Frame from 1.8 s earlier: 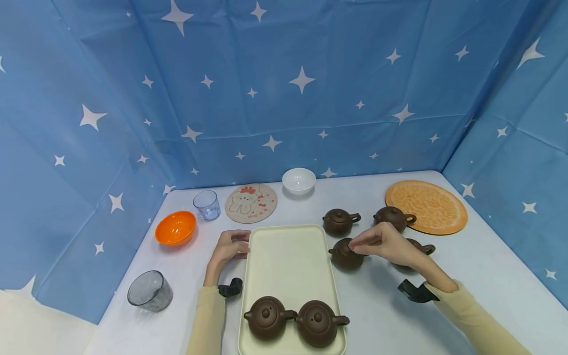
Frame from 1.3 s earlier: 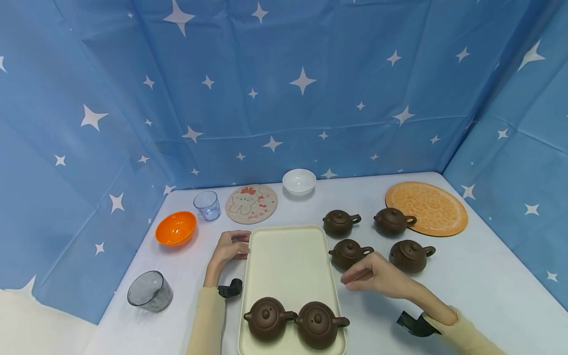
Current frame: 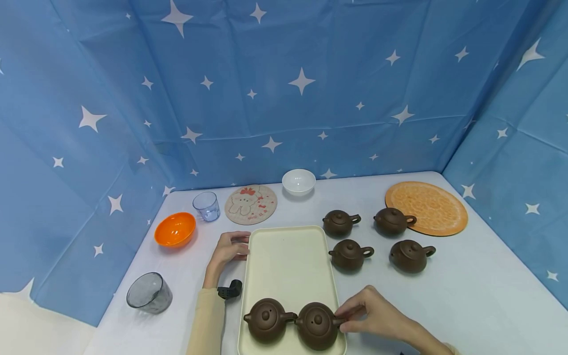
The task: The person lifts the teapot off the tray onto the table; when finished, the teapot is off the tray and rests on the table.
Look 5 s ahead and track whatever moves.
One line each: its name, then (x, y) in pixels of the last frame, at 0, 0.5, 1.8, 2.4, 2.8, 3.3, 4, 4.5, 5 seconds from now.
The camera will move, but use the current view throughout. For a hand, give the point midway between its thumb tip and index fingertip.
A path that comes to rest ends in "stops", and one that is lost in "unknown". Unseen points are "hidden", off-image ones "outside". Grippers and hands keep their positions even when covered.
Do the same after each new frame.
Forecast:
dark brown clay teapot: (317, 325) (317, 326) (323, 319) (368, 301) (401, 297) (425, 296) stops
right hand: (342, 326) (343, 328) (349, 314) (397, 297) (429, 293) (454, 293) stops

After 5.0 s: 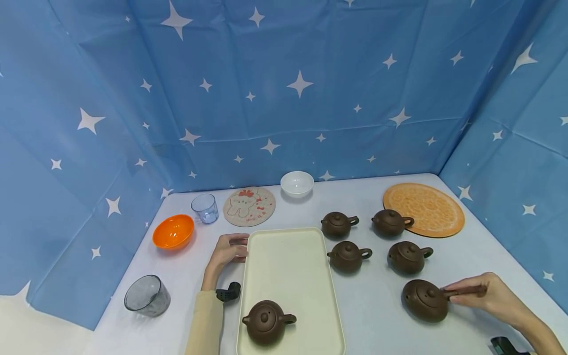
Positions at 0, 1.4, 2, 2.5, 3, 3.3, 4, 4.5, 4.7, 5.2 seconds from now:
dark brown clay teapot: (265, 322) (265, 322) (265, 322) (266, 322) (268, 322) (276, 319) (336, 297) (357, 296) (357, 297) (357, 301)
right hand: (453, 295) (328, 302) (294, 321) (288, 323) (289, 318) (297, 312) (359, 293) (381, 292) (382, 294) (380, 297)

